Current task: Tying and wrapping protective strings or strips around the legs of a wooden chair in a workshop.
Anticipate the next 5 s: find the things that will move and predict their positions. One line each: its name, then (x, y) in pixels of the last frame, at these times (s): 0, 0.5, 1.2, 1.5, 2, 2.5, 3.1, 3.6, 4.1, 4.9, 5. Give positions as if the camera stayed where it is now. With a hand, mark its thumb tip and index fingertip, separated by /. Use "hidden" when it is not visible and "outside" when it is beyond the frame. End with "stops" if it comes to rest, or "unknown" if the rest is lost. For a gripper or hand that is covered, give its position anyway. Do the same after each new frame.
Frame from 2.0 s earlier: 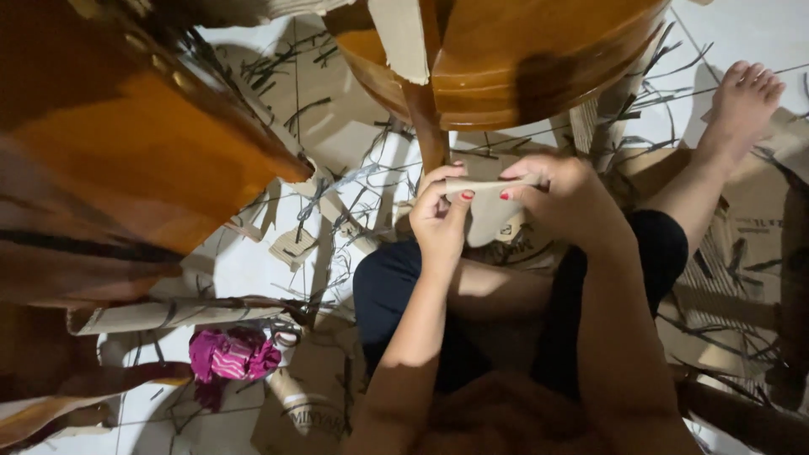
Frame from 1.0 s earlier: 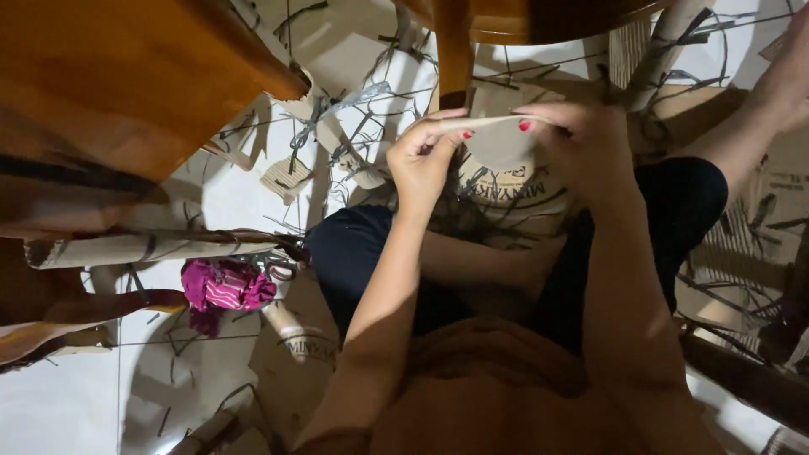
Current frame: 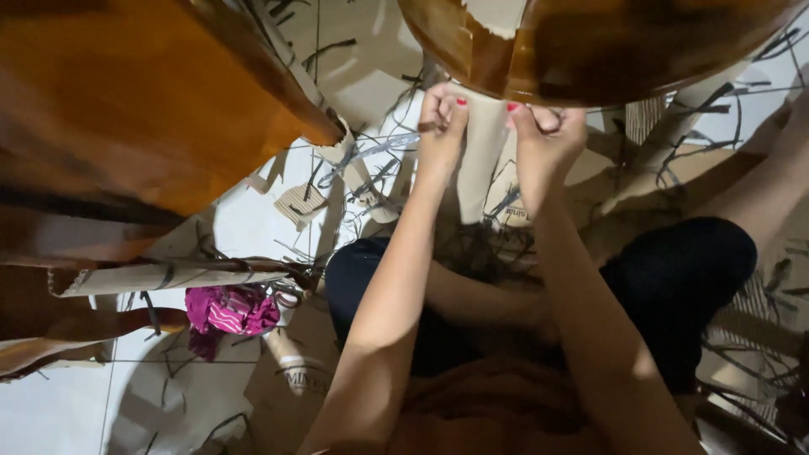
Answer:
brown cardboard wrapping piece: (482, 149) (483, 151) (513, 177) (523, 189) (530, 188) (489, 153) (478, 143) (489, 154) (550, 174) (531, 186) (531, 187)
left hand: (460, 98)/(453, 87) (474, 127)/(451, 90) (486, 173)/(467, 145) (497, 178)/(493, 168) (498, 167)/(500, 162) (456, 111)/(456, 109) (462, 99)/(475, 92) (477, 97)/(494, 108) (531, 140)/(544, 137) (463, 222)/(474, 231) (465, 237)/(470, 245)
right hand: (514, 110)/(531, 99) (499, 174)/(529, 127) (532, 166)/(571, 124) (525, 181)/(546, 150) (536, 173)/(557, 174) (503, 123)/(513, 117) (477, 131)/(512, 104) (496, 130)/(517, 115) (589, 136)/(597, 174) (552, 160)/(569, 146) (552, 159)/(566, 156)

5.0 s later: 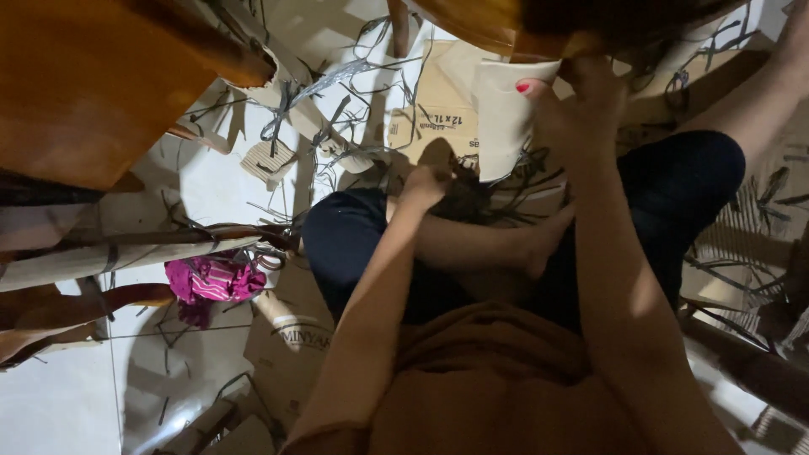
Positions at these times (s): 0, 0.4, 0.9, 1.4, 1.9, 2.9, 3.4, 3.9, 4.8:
brown cardboard wrapping piece: (504, 116) (500, 123) (511, 135) (546, 156) stops
gray plastic tying strip: hidden (456, 173) (480, 179) (518, 169) (518, 187) (528, 140) (754, 40) (708, 60) (573, 112)
left hand: (446, 179)/(452, 187) (445, 172)/(446, 179) (442, 166)/(457, 157) (486, 154)/(497, 142) (508, 183)/(517, 193) (447, 131)/(471, 131) (455, 194)/(452, 206) (522, 205)/(531, 143) (573, 117)/(577, 104)
right hand: (528, 81)/(544, 76) (528, 83)/(553, 72) (529, 88)/(555, 90) (554, 167)/(555, 145) (519, 171)/(516, 155) (520, 126)/(525, 126) (737, 96)/(782, 101) (710, 96)/(700, 96) (562, 130)/(555, 136)

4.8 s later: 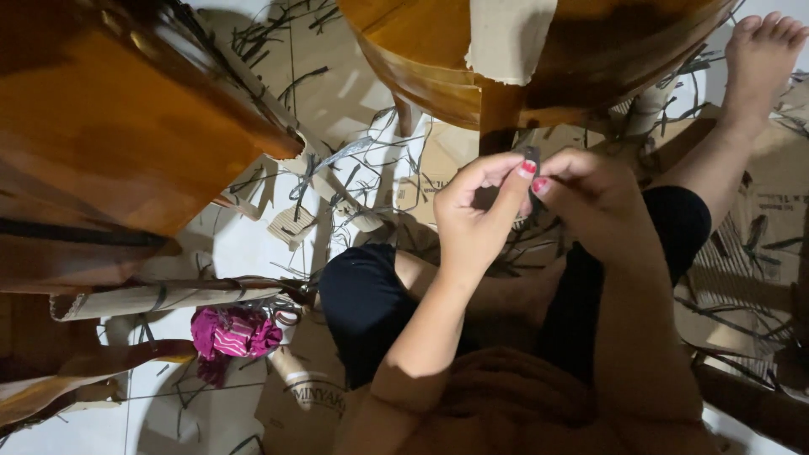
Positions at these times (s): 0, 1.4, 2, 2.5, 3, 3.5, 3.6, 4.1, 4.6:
gray plastic tying strip: (532, 164) (529, 187) (524, 178) (530, 179) (524, 176) (491, 175) (491, 174) (503, 173) (519, 192)
left hand: (531, 167)/(532, 158) (518, 184)/(526, 181) (515, 178)/(523, 162) (505, 175)/(515, 160) (510, 175)/(514, 162) (443, 161)/(450, 161) (439, 160)/(448, 160) (448, 165)/(457, 164) (510, 193)/(503, 162)
right hand: (527, 179)/(523, 184) (540, 176)/(540, 176) (526, 170)/(524, 170) (537, 164)/(533, 163) (533, 166)/(531, 165) (555, 156)/(550, 164) (546, 161)/(540, 164) (517, 178)/(526, 172) (528, 208)/(520, 194)

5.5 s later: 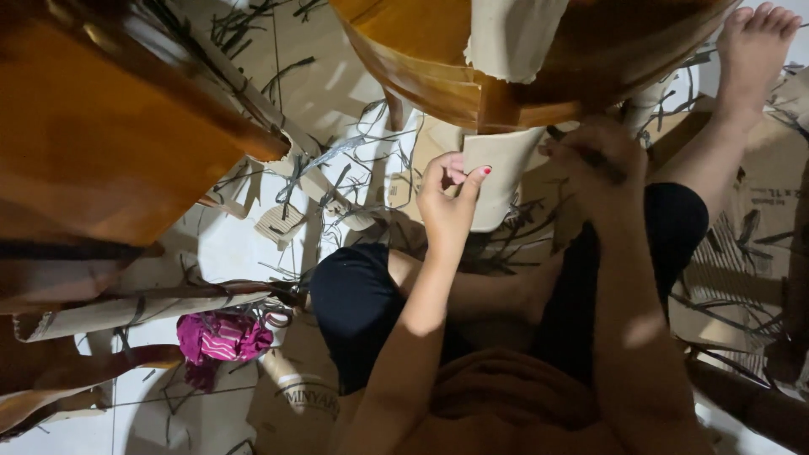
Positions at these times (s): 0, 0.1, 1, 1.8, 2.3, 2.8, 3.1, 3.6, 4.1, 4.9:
gray plastic tying strip: (584, 152) (568, 151) (439, 130) (435, 184) (467, 172) (493, 165) (486, 179) (494, 178) (477, 187) (475, 174)
left hand: (485, 169)/(460, 160) (483, 166)/(460, 158) (479, 159)/(459, 124) (481, 148)/(464, 154) (465, 187)/(466, 181) (491, 171)/(499, 167) (501, 192)/(502, 166) (489, 170)/(506, 167) (493, 170)/(507, 170) (476, 145)/(468, 139)
right hand: (552, 141)/(556, 141) (546, 138)/(548, 141) (512, 153)/(511, 165) (521, 151)/(519, 146) (516, 164)/(521, 174) (513, 161)/(513, 162) (511, 173)/(510, 183) (503, 178)/(506, 201) (506, 157)/(505, 161) (502, 170)/(495, 181)

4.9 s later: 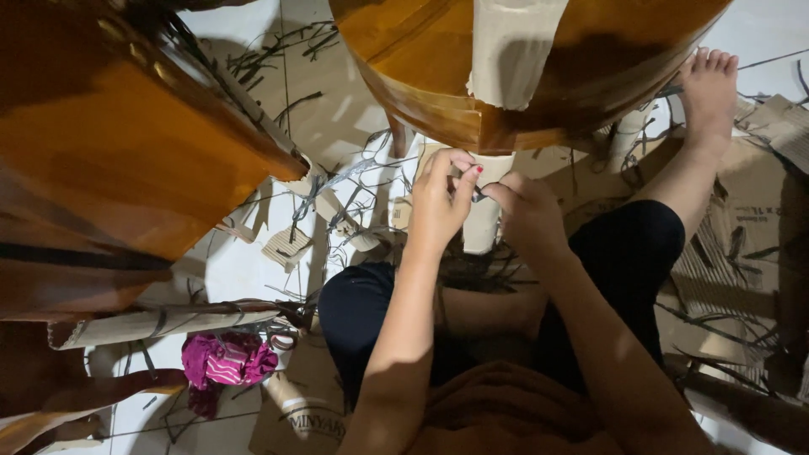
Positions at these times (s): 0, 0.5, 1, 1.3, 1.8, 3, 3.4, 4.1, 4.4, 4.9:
gray plastic tying strip: (477, 193) (487, 200) (483, 184) (481, 181) (482, 187) (500, 185) (491, 183) stops
left hand: (477, 166)/(470, 161) (490, 209)/(495, 206) (473, 184)/(480, 204) (464, 176)/(476, 204) (454, 184)/(466, 208) (495, 189)/(498, 183) (482, 184)/(493, 190) (484, 177)/(493, 176) (487, 175)/(486, 165) (486, 193)/(465, 147)
right hand: (501, 190)/(495, 200) (493, 194)/(493, 200) (492, 187)/(499, 188) (496, 187)/(495, 199) (503, 185)/(508, 194) (490, 199)/(488, 201) (490, 190)/(490, 187) (499, 185)/(496, 180) stops

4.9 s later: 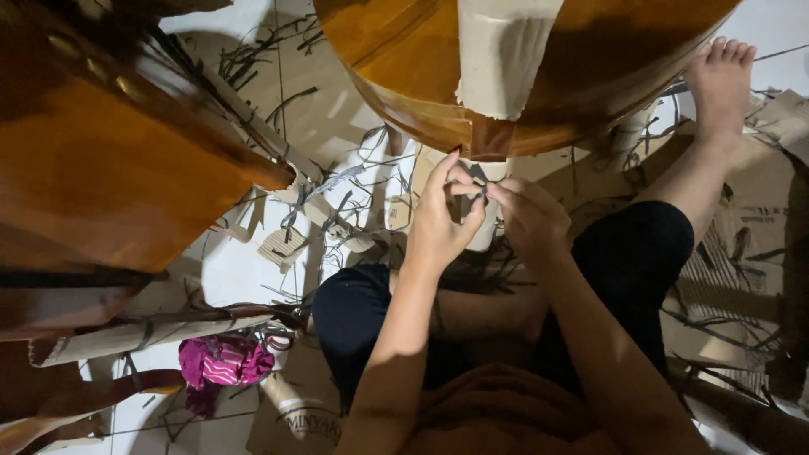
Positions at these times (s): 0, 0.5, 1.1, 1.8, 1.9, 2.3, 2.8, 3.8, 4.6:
left hand: (479, 199)/(457, 152) (475, 196)/(455, 171) (473, 199)/(448, 171) (474, 206)/(452, 195) (473, 199)/(456, 196) (461, 196)/(442, 188) (446, 251)/(447, 240) (472, 252)/(472, 242) (459, 238)/(466, 230)
right hand: (499, 189)/(483, 186) (496, 187)/(485, 183) (489, 193)/(488, 192) (486, 195)/(486, 198) (495, 187)/(491, 193) (521, 183)/(523, 179) (503, 257)/(505, 249) (503, 248)/(497, 234) (492, 269)/(489, 264)

